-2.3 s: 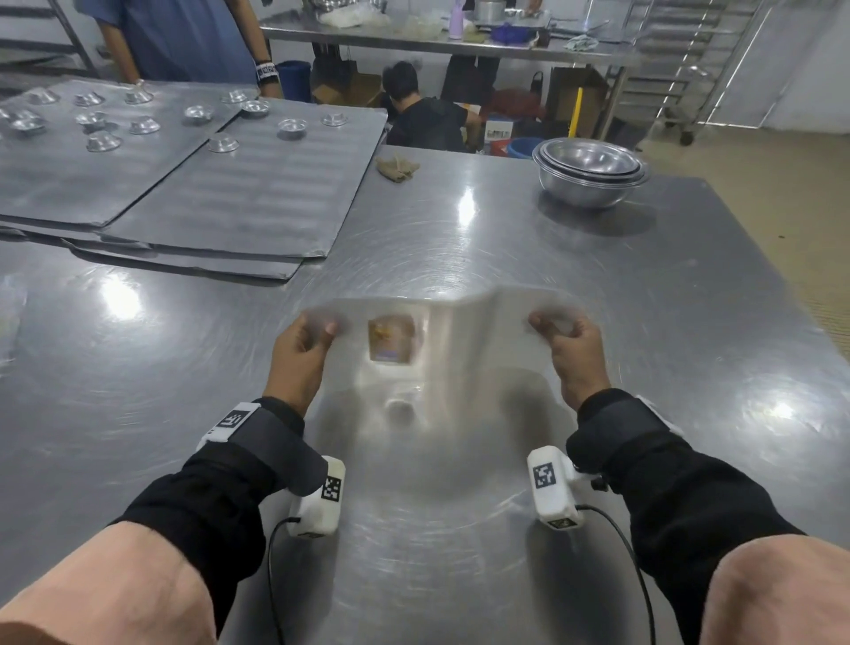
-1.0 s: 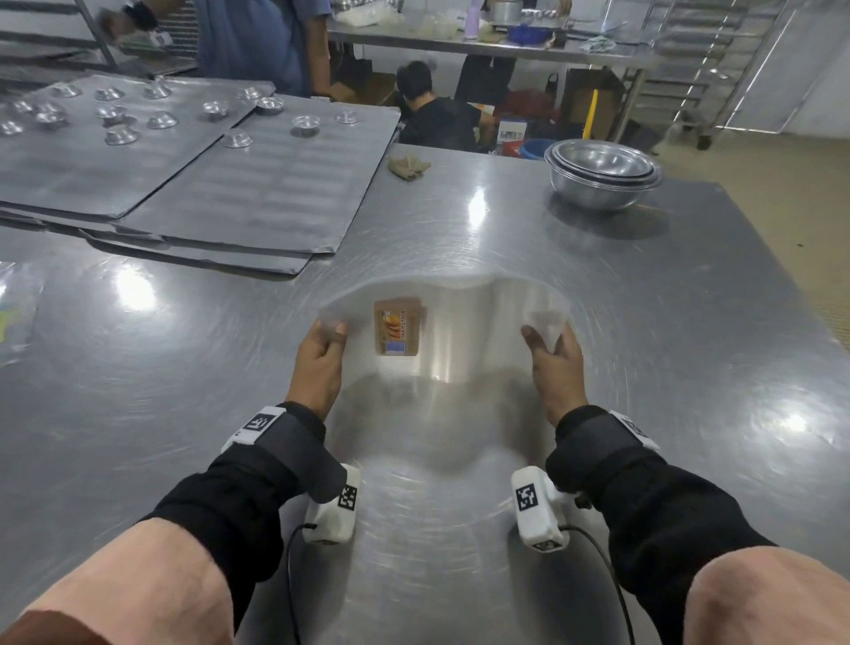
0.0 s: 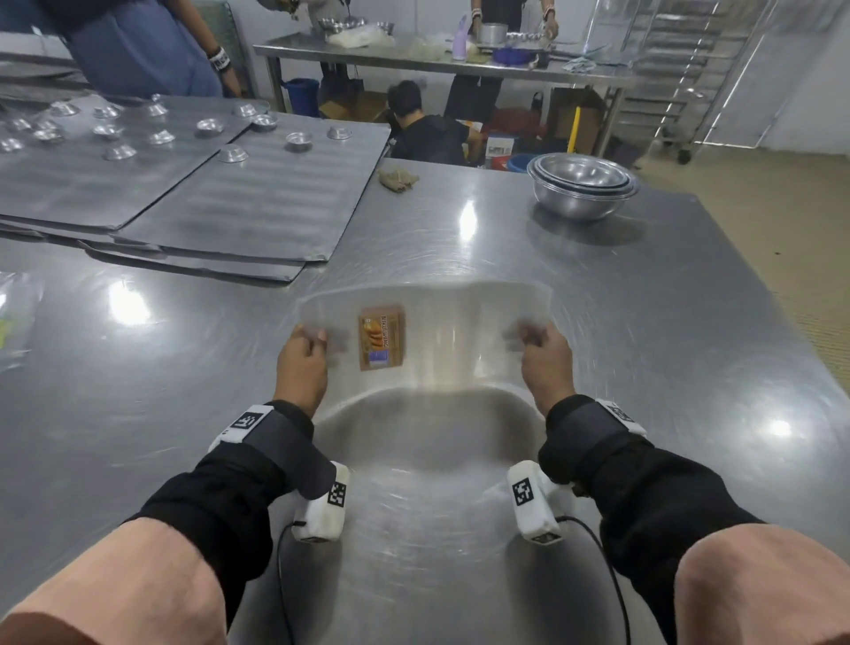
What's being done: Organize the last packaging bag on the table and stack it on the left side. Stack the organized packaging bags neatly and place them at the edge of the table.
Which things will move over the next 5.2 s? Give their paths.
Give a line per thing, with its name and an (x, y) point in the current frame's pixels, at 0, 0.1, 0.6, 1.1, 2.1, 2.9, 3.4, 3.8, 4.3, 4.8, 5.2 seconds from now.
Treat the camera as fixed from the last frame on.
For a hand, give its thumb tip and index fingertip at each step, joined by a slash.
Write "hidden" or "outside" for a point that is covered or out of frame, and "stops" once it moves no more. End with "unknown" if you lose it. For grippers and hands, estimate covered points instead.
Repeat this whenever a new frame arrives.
stack of clear bags with orange label: (425, 340) (427, 347) (546, 424) (848, 504) outside (803, 439) outside outside (849, 459) (804, 447) (806, 450)
left hand: (320, 329)/(328, 333) (322, 330)/(330, 335) (423, 389)/(434, 407) (719, 478)/(735, 477) (830, 500)/(781, 455) (787, 510)/(797, 516) (831, 525)/(823, 537) (812, 494)/(846, 507) (817, 509)/(818, 510) (768, 438)/(793, 439) (769, 414)/(791, 410)
right hand: (531, 345)/(511, 328) (537, 350)/(518, 332) (721, 422)/(708, 423) outside outside (802, 351)/(777, 322) outside outside outside outside outside

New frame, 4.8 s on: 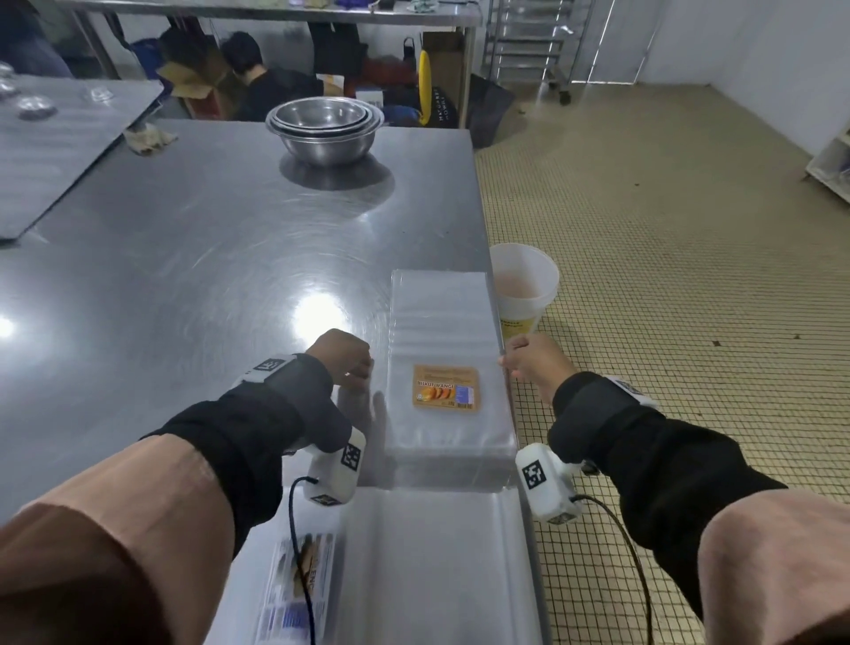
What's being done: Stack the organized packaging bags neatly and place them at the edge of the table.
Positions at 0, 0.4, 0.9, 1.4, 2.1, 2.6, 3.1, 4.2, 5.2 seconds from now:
left hand: (367, 353)/(373, 351) (388, 331)/(393, 324) (387, 324)/(394, 318) (397, 299)/(398, 297) (381, 347)/(384, 343) (383, 387)/(385, 383) (368, 371)/(372, 364) outside outside
right hand: (498, 359)/(502, 346) (492, 333)/(494, 325) (484, 321)/(487, 317) (489, 302)/(498, 290) (494, 358)/(503, 340) (495, 390)/(506, 368) (484, 383)/(495, 363) outside outside

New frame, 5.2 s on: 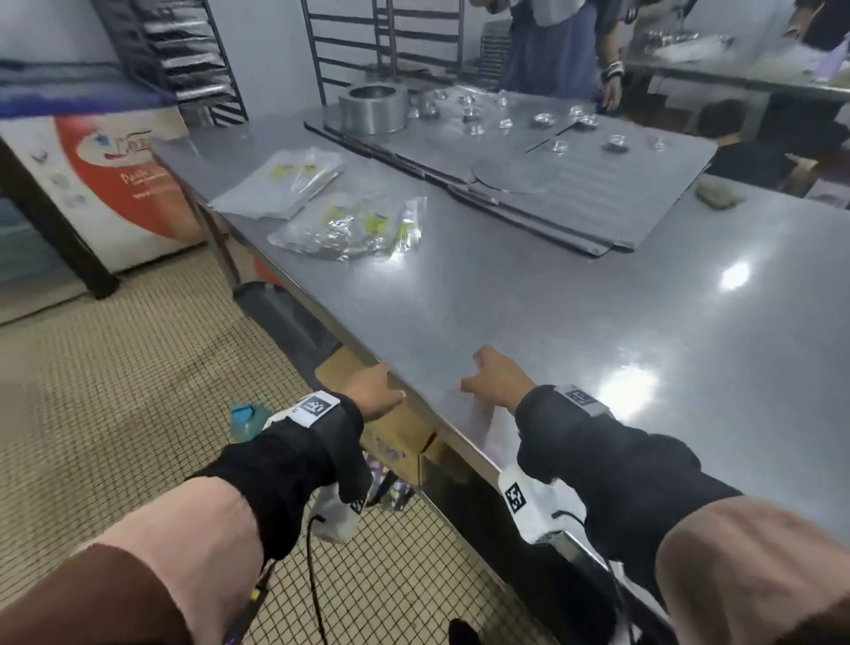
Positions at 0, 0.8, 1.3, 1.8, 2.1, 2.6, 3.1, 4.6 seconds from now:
bunch of clear bags with yellow-green labels: (352, 226) (352, 226) (355, 226) (368, 226) (370, 223) (373, 225) (384, 228) (615, 350)
left hand: (401, 387)/(388, 366) (345, 222)/(334, 215) (321, 217)/(290, 220) (358, 220)/(342, 222) (356, 218)/(347, 228) (360, 206)/(347, 229) (380, 224)/(374, 238) (598, 322)/(580, 335)
right hand: (464, 378)/(477, 359) (399, 230)/(424, 231) (399, 209)/(432, 224) (397, 216)/(415, 226) (391, 221)/(413, 229) (386, 229)/(406, 233) (407, 233)/(411, 230) (655, 369)/(659, 372)

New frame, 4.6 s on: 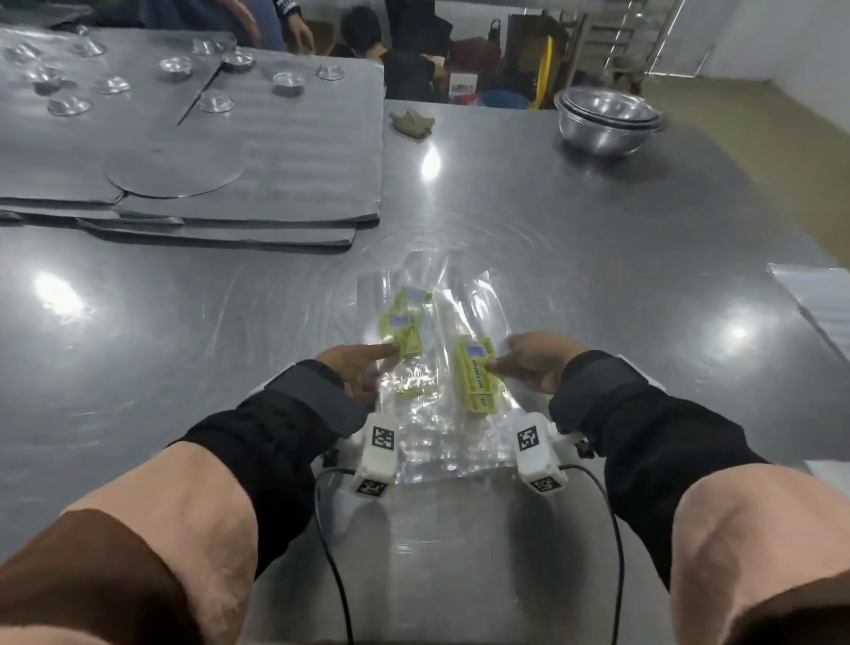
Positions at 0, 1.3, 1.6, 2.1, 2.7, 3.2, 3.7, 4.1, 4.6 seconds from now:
bunch of clear bags with yellow-green labels: (438, 370) (436, 365) (430, 363) (444, 367) (461, 364) (427, 372) (424, 372) (424, 377) (427, 363)
left hand: (405, 348)/(393, 365) (410, 347)/(388, 339) (381, 321)/(355, 310) (406, 348)/(395, 346) (407, 349)/(380, 353) (396, 346)/(377, 359) (364, 316)/(369, 337) (400, 352)/(386, 336) (370, 287)/(383, 249)
right hand: (483, 368)/(489, 370) (487, 372)/(491, 372) (485, 372)/(491, 375) (489, 370)/(494, 363) (523, 349)/(540, 361) (605, 270)/(627, 266) (558, 257)/(562, 262) (521, 306)/(522, 303) (477, 343)/(478, 338)

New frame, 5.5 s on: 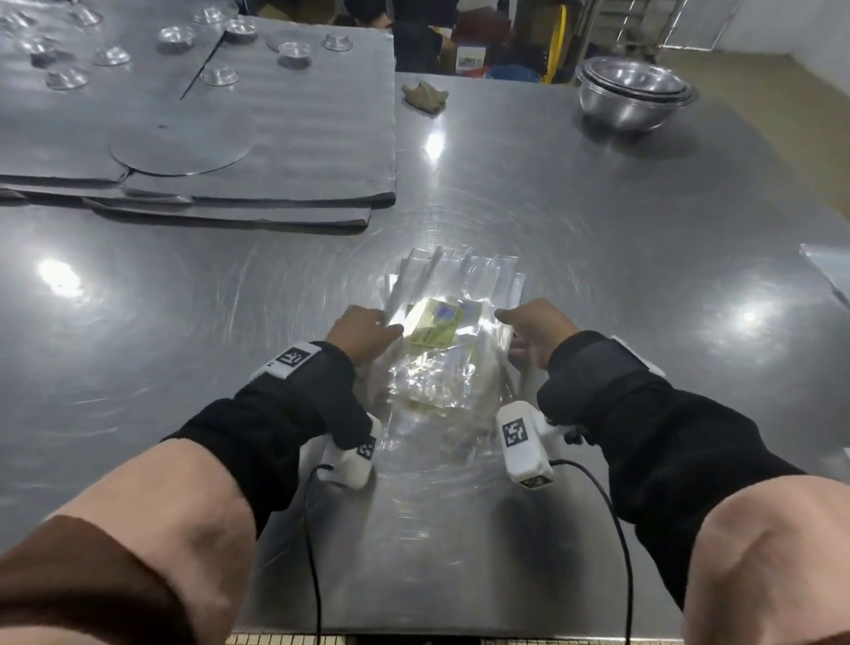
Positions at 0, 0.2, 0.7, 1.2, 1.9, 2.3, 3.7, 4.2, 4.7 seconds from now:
bunch of clear bags with yellow-green labels: (446, 352) (445, 348) (442, 347) (435, 341) (454, 204) (454, 250) (457, 223) (457, 236) (458, 193)
left hand: (397, 325)/(389, 340) (393, 323)/(395, 323) (406, 333)/(399, 344) (402, 352)/(395, 349) (424, 258)/(410, 227) (430, 276)/(404, 230) (461, 234)/(449, 197) (461, 253)/(433, 206) (449, 196)/(449, 190)
right hand: (497, 315)/(503, 323) (493, 311)/(501, 332) (475, 323)/(496, 328) (451, 326)/(466, 332) (472, 234)/(477, 205) (449, 272)/(482, 230) (452, 234)/(490, 186) (459, 236)/(492, 192) (473, 181)/(487, 164)

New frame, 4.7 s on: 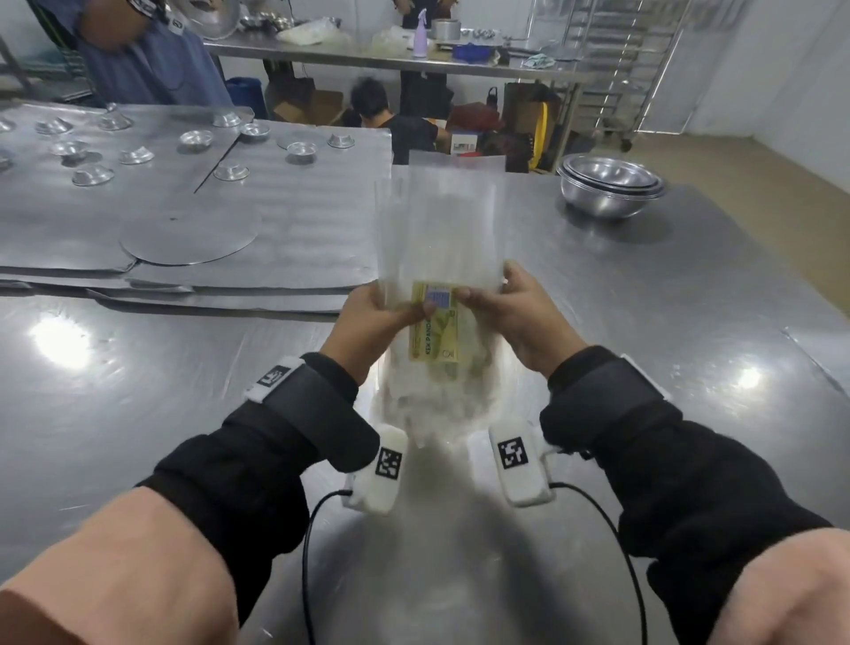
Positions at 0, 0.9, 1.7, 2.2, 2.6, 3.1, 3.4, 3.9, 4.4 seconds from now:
bunch of clear bags with yellow-green labels: (441, 299) (436, 447) (399, 397) (353, 437) (350, 437) (354, 448) stops
single clear bag with yellow-green label: hidden hidden hidden (429, 334) (429, 334) (424, 330) (425, 315) (365, 359) (335, 416)
left hand: (432, 306)/(432, 298) (405, 442)/(391, 442) (377, 383)/(385, 370) (320, 424)/(300, 424) (309, 435)/(299, 428) (355, 359)/(355, 354) (401, 318)/(397, 335) (370, 362)/(347, 329) (327, 421)/(289, 399)
right hand: (455, 290)/(469, 272) (469, 430)/(483, 429) (442, 348)/(422, 366) (405, 406)/(409, 408) (401, 400)/(409, 406) (438, 360)/(446, 337) (464, 307)/(466, 305) (466, 341)/(483, 329) (446, 348)/(447, 333)

